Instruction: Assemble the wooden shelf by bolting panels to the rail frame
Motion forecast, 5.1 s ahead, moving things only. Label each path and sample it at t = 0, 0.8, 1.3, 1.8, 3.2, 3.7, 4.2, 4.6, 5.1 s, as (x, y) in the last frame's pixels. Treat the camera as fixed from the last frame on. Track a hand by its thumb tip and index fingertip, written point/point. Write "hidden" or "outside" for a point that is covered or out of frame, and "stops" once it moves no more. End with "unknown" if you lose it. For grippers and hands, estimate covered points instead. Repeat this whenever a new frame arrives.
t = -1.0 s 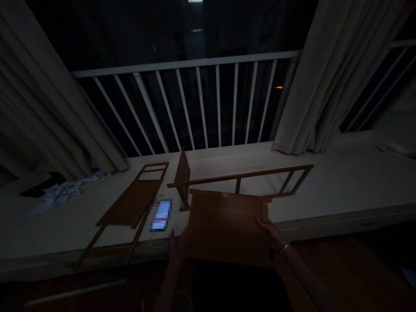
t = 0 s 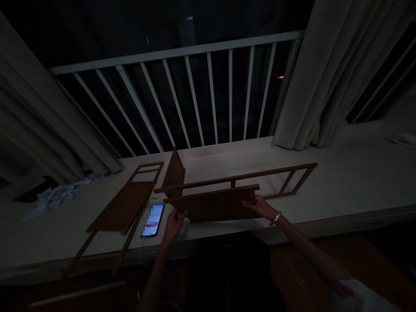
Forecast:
loose wooden shelf panel: (214, 205) (217, 202) (216, 198) stops
left hand: (187, 211)/(185, 210) (189, 211)/(187, 213) (190, 207)/(188, 207) (190, 202)/(188, 202) (215, 191)/(209, 180) (215, 188)/(209, 176) (214, 191)/(207, 185) stops
right hand: (243, 204)/(239, 201) (244, 200)/(243, 198) (243, 197)/(241, 193) (241, 193)/(240, 190) (243, 193)/(248, 191) (226, 185)/(229, 178) (220, 191)/(224, 184) stops

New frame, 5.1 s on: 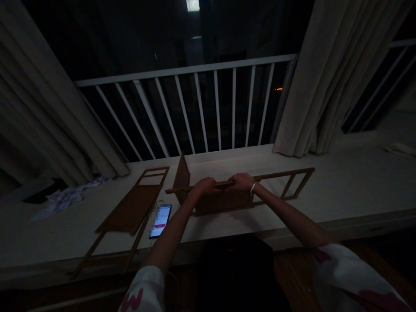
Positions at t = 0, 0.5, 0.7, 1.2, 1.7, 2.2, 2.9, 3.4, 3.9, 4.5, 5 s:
loose wooden shelf panel: (224, 198) (223, 199) (223, 199) (223, 200) (222, 199) (223, 201) (228, 209) (241, 195) (224, 199) (203, 206) (204, 206)
left hand: (222, 192)/(215, 189) (222, 192)/(215, 189) (222, 192)/(215, 189) (223, 191)/(217, 189) (220, 179)/(220, 180) (221, 180)/(221, 186) (221, 178)/(221, 187) (210, 168)/(217, 172) (182, 172)/(189, 173) (189, 201)/(187, 199) (189, 203)/(187, 200)
right hand: (227, 191)/(230, 185) (227, 191)/(230, 184) (227, 191)/(230, 183) (227, 191)/(226, 176) (235, 192)/(228, 181) (234, 195)/(230, 189) (244, 209)/(240, 207) (274, 204)/(267, 198) (242, 200)/(236, 193) (206, 202)/(207, 198) (207, 202)/(207, 198)

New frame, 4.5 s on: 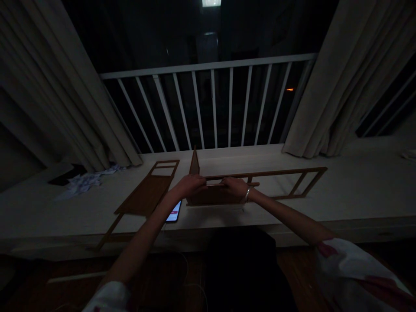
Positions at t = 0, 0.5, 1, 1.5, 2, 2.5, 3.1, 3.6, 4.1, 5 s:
loose wooden shelf panel: (218, 193) (219, 194) (219, 193) (220, 191) (221, 189) (220, 190) (220, 190) (221, 195) (227, 214) (225, 225)
wooden rail frame with attached end panel: (248, 185) (248, 185) (247, 186) (249, 185) (249, 185) (248, 186) (249, 186) (253, 193) (258, 214) (255, 223)
left hand: (206, 187)/(204, 186) (205, 190)/(203, 188) (205, 186)/(202, 183) (206, 186)/(208, 180) (213, 180)/(211, 179) (213, 179)/(211, 178) (212, 180)/(210, 177) (213, 195)/(211, 192) (212, 231)/(219, 220) (214, 253)/(219, 244)
right hand: (221, 190)/(221, 187) (221, 191)/(221, 188) (231, 184)/(229, 172) (240, 182)/(232, 174) (234, 193)/(230, 184) (233, 180)/(232, 174) (228, 179)/(229, 173) (232, 194)/(231, 189) (243, 229)/(238, 220) (241, 252)/(236, 244)

